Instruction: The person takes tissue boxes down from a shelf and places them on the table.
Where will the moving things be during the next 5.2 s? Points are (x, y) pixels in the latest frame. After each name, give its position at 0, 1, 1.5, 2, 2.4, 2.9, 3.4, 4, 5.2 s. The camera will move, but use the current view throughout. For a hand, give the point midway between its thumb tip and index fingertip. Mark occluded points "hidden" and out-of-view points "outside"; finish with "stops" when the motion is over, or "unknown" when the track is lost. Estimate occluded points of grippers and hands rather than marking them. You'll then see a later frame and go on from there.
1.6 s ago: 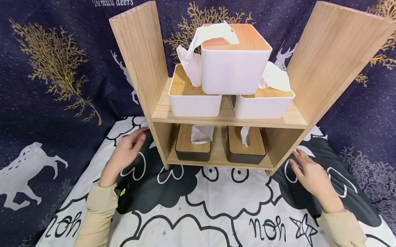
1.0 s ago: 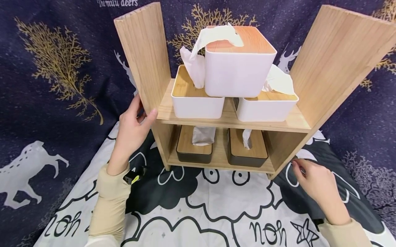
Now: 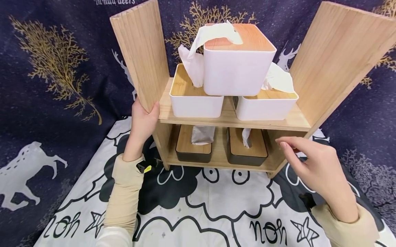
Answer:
white tissue box with reddish wood lid: (238, 60) (238, 60) (238, 59) (239, 59) (239, 59) (240, 59) (241, 59) (243, 61) (247, 63)
right hand: (281, 143) (264, 78) (240, 63) (228, 60) (227, 58) (225, 57) (223, 59) (225, 61) (232, 63)

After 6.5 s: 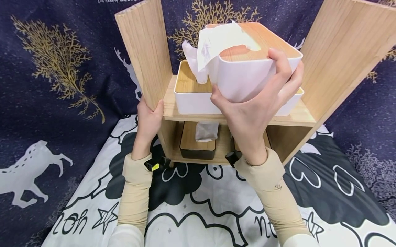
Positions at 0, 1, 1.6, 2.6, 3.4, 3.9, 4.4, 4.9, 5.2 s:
white tissue box with reddish wood lid: (254, 63) (260, 64) (265, 65) (268, 69) (272, 73) (276, 74) (278, 76) (280, 79) (281, 81)
right hand: (242, 67) (250, 68) (255, 71) (262, 76) (267, 84) (271, 84) (276, 90) (278, 96) (282, 98)

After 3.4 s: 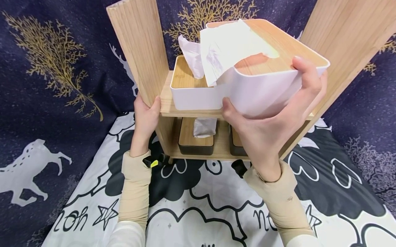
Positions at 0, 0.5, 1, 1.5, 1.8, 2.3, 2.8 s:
white tissue box with reddish wood lid: (266, 69) (270, 70) (272, 72) (274, 75) (275, 77) (281, 80) (285, 85)
right hand: (261, 80) (265, 81) (270, 87) (272, 93) (276, 95) (288, 99) (292, 109)

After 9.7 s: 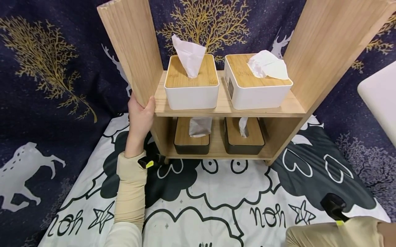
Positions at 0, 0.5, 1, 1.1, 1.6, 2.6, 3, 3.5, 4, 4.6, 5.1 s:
white tissue box with reddish wood lid: hidden hidden (376, 93) (375, 93) (364, 103) (343, 122) (336, 128) (327, 134) (325, 135) (321, 136) (321, 138)

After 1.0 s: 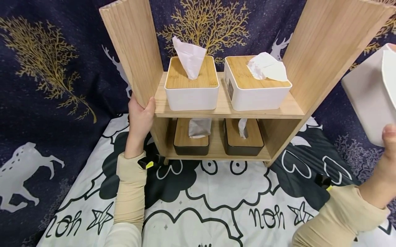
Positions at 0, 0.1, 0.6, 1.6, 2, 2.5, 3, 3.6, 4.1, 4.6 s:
white tissue box with reddish wood lid: (374, 95) (373, 95) (362, 105) (342, 124) (334, 130) (326, 136) (324, 137) (320, 137) stops
right hand: (395, 122) (393, 122) (374, 122) (351, 137) (343, 139) (335, 142) (331, 142) (332, 144) (326, 150) (332, 148)

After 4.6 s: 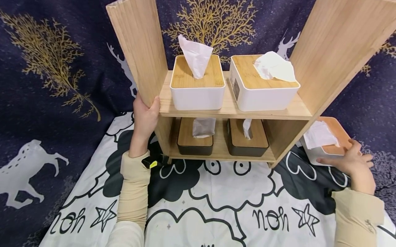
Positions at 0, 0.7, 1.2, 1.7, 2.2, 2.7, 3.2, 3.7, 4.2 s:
right hand: (339, 150) (315, 158) (299, 114) (263, 88) (253, 85) (256, 85) (257, 86) (259, 88) (260, 90)

